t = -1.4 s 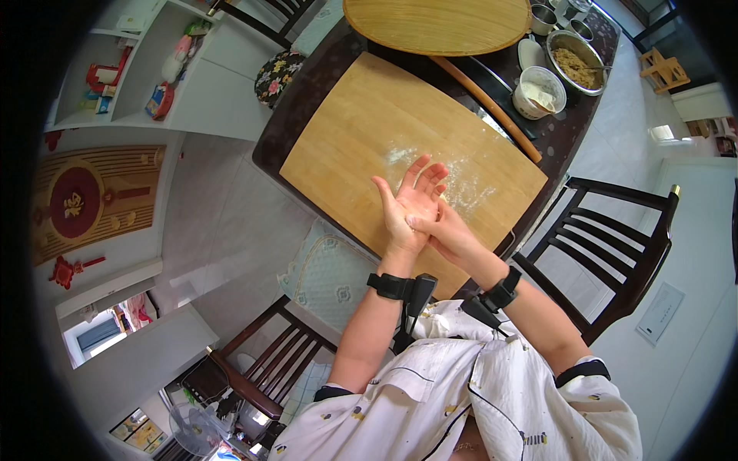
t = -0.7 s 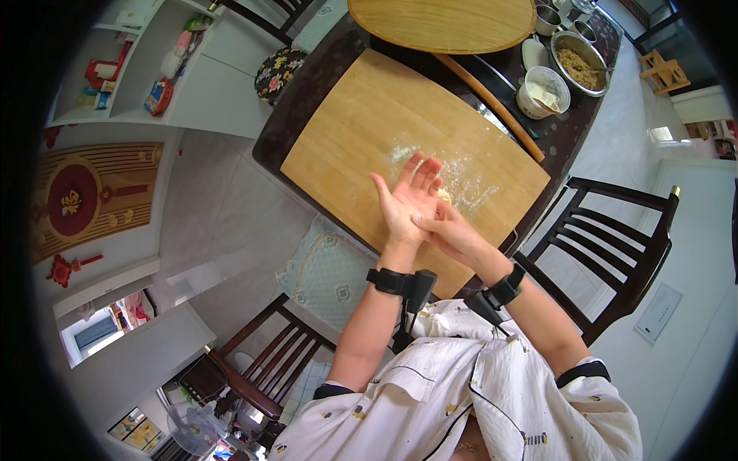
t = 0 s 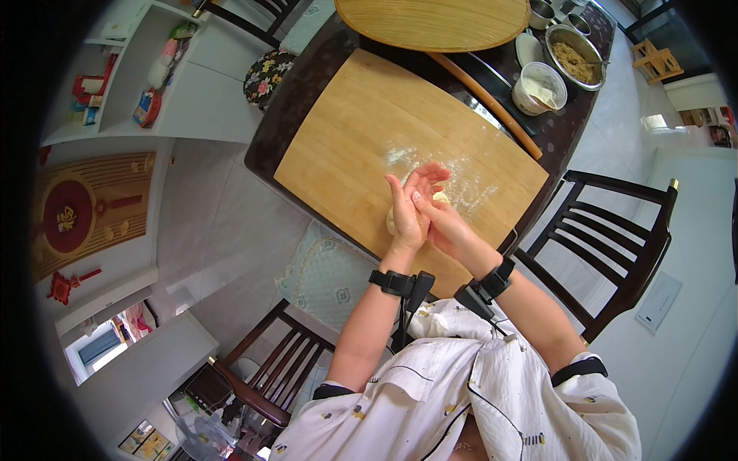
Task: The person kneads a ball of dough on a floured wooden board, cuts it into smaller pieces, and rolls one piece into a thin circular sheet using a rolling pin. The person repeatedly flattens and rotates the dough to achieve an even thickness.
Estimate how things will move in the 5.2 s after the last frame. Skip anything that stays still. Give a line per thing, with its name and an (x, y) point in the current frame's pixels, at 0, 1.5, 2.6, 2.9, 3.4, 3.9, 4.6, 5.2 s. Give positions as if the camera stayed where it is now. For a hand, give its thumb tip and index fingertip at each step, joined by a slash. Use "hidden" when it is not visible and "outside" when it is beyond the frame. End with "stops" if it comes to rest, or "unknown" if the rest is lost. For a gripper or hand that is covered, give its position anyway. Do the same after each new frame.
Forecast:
pale dough lump: (438, 201) (438, 201) (439, 214) (438, 210) (431, 235) (428, 209) (422, 217) (418, 242)
left hand: (385, 174)/(434, 162) (351, 189)/(399, 169) (423, 196)/(419, 198) (419, 190)/(416, 191) (406, 197)/(416, 219) (400, 179)/(398, 186) (396, 195)/(396, 198) (390, 207)/(403, 222)
right hand: (420, 195)/(408, 202) (400, 232)/(397, 223) (439, 230)/(445, 203) (455, 233)/(450, 205) (439, 236)/(440, 218) (446, 228)/(449, 204) (444, 236)/(443, 211) (425, 249)/(426, 233)

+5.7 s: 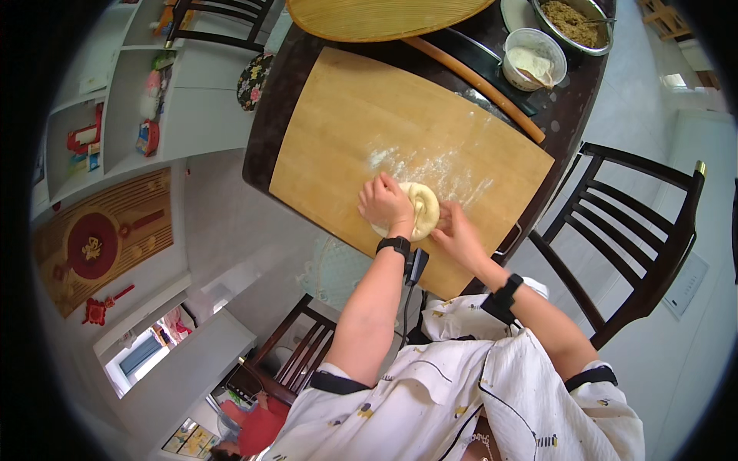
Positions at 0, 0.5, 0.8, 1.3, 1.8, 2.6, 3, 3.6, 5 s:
pale dough lump: (417, 211) (414, 235) (420, 205) (413, 221) (422, 213) (413, 230) (412, 209) (425, 242) (421, 217)
left hand: (383, 175)/(385, 182) (394, 217)/(403, 220) (392, 183)/(391, 186) (380, 172)/(402, 197) (401, 185)/(397, 186) (398, 210)/(397, 211) (392, 170)/(390, 172) (407, 221)/(416, 222) (404, 186)/(403, 188)
right hand: (434, 232)/(440, 207) (428, 248)/(426, 233) (447, 221)/(446, 195) (426, 219)/(433, 198) (451, 230)/(451, 209) (426, 241)/(424, 224) (430, 233)/(438, 212) (436, 245)/(423, 228) (442, 232)/(444, 212)

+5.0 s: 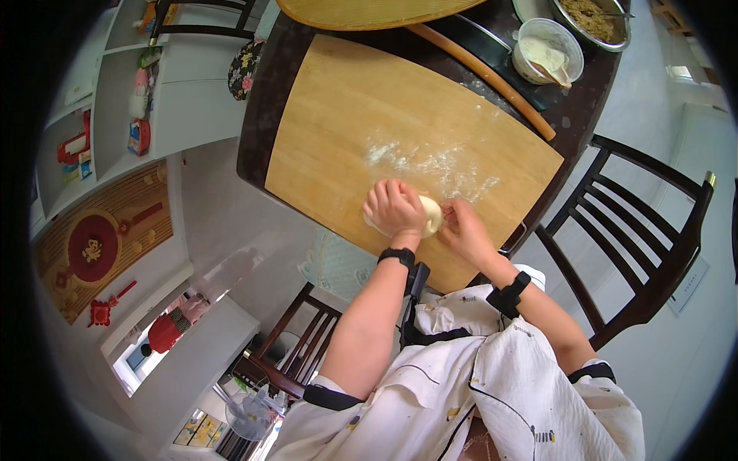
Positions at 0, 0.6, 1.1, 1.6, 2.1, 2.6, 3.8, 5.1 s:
pale dough lump: (421, 216) (413, 241) (416, 219) (413, 211) (418, 230) (408, 205) (414, 215) (410, 232)
left hand: (403, 184)/(401, 185) (399, 194)/(414, 213) (409, 184)/(409, 185) (396, 162)/(405, 183) (399, 208)/(399, 208) (388, 164)/(394, 181) (381, 175)/(397, 191) (387, 185)/(409, 204)
right hand: (443, 230)/(445, 210) (425, 249)/(422, 229) (441, 231)/(438, 198) (422, 219)/(428, 193) (445, 236)/(442, 215) (414, 217)/(428, 197) (420, 225)/(429, 201) (426, 235)/(430, 206)

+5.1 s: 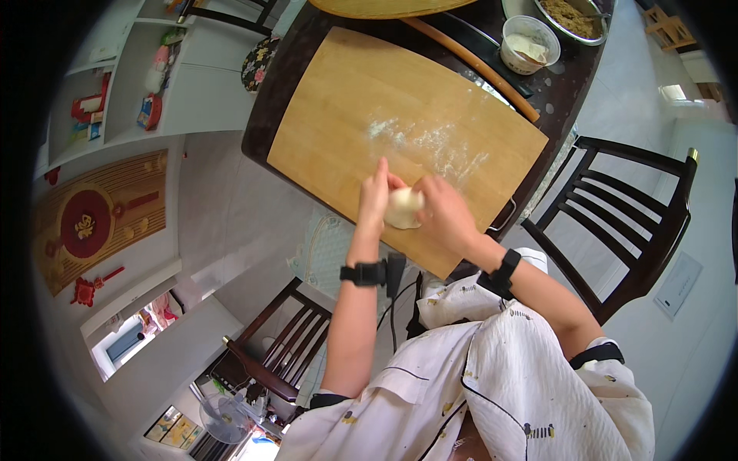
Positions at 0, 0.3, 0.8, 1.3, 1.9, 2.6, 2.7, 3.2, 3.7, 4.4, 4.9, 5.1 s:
pale dough lump: (404, 209) (412, 206) (399, 171) (407, 167) (418, 161) (401, 168) (402, 176) (399, 184) (407, 184) stops
kitchen knife with dark teal handle: (487, 53) (487, 53) (487, 53) (487, 53) (487, 53) (483, 52) (479, 52) (510, 150) (425, 197) (425, 205) (409, 182) (416, 188)
left hand: (385, 162)/(404, 183) (399, 206)/(402, 207) (372, 151)/(372, 156) (394, 186)/(404, 196) (408, 153)/(404, 153) (397, 174)/(378, 167) (401, 183)/(382, 176) (403, 185)/(388, 178) (417, 195)/(415, 194) (418, 196)/(406, 201) stops
right hand: (420, 210)/(424, 183) (424, 232)/(415, 209) (426, 210)/(429, 187) (414, 227)/(406, 206) (530, 107)/(533, 99) (519, 92)/(525, 83) (518, 92)/(523, 81) (514, 186)/(523, 180) (455, 237)/(467, 246) (455, 238)/(471, 247) (437, 211)/(459, 220) (442, 221)/(465, 226)

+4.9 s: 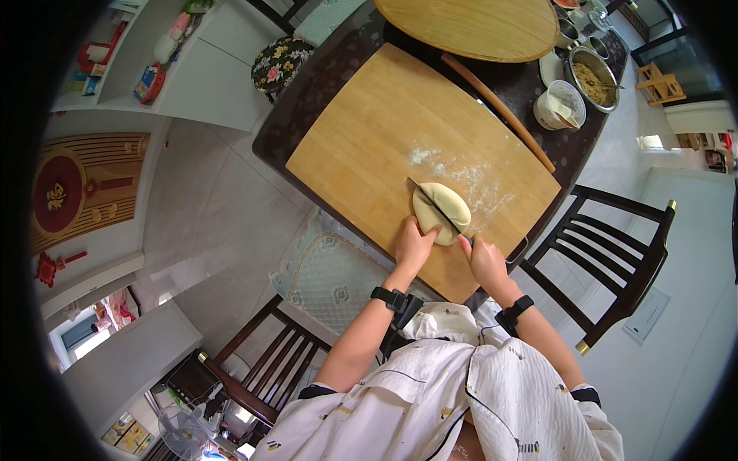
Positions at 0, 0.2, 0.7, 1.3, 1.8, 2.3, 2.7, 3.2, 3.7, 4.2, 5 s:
pale dough lump: (441, 213) (442, 214) (451, 201) (451, 201) (454, 206) (438, 209) (454, 236) (458, 202) (458, 213) (449, 234) (450, 222)
kitchen knife with dark teal handle: (439, 211) (446, 217) (445, 212) (508, 197) (526, 121) stops
oblong dough half: hidden hidden (414, 237) (387, 72) (392, 77) stops
left hand: (439, 225)/(422, 227) (435, 224)/(418, 228) (409, 239)/(398, 235) (402, 96)/(391, 69) (441, 222)/(441, 199) (428, 205)/(416, 193) (427, 213)/(427, 221) (431, 170)/(431, 187) (438, 180)/(435, 192) (421, 202)/(437, 214) (433, 204)/(445, 209)
right hand: (458, 241)/(475, 250) (463, 250)/(480, 257) (464, 246)/(477, 250) (508, 241)/(517, 242) (533, 156)/(542, 151) (477, 195)/(482, 175) (444, 241)/(442, 221) (456, 225)/(458, 203) (457, 234)/(459, 216) (448, 245)/(444, 224) (451, 241)/(443, 224)

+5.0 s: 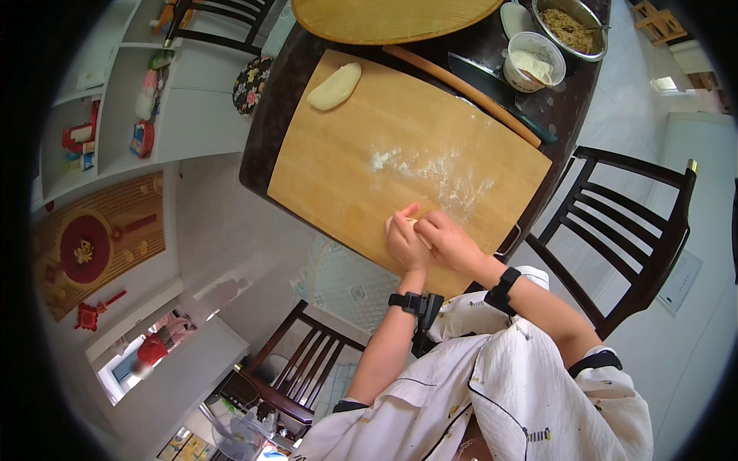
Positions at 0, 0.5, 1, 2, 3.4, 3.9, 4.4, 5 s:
pale dough lump: (415, 229) (424, 195) (434, 207) (440, 175) (440, 179) (441, 179) (437, 177) (425, 138)
kitchen knife with dark teal handle: (498, 92) (498, 92) (498, 92) (498, 92) (496, 91) (466, 191) (442, 173) (495, 133)
left hand: (407, 207)/(422, 208) (405, 148)/(416, 166) (422, 176)/(421, 185) (422, 135)/(433, 145) (438, 188)/(424, 171) (438, 187)/(425, 174) (432, 198)/(422, 186) (426, 145)/(418, 124)
right hand: (432, 241)/(418, 227) (422, 209)/(424, 185) (446, 225)/(444, 203) (450, 192)/(452, 167) (531, 125)/(528, 105) (487, 231)/(502, 233) (460, 205)/(476, 219) (508, 176)/(522, 178)

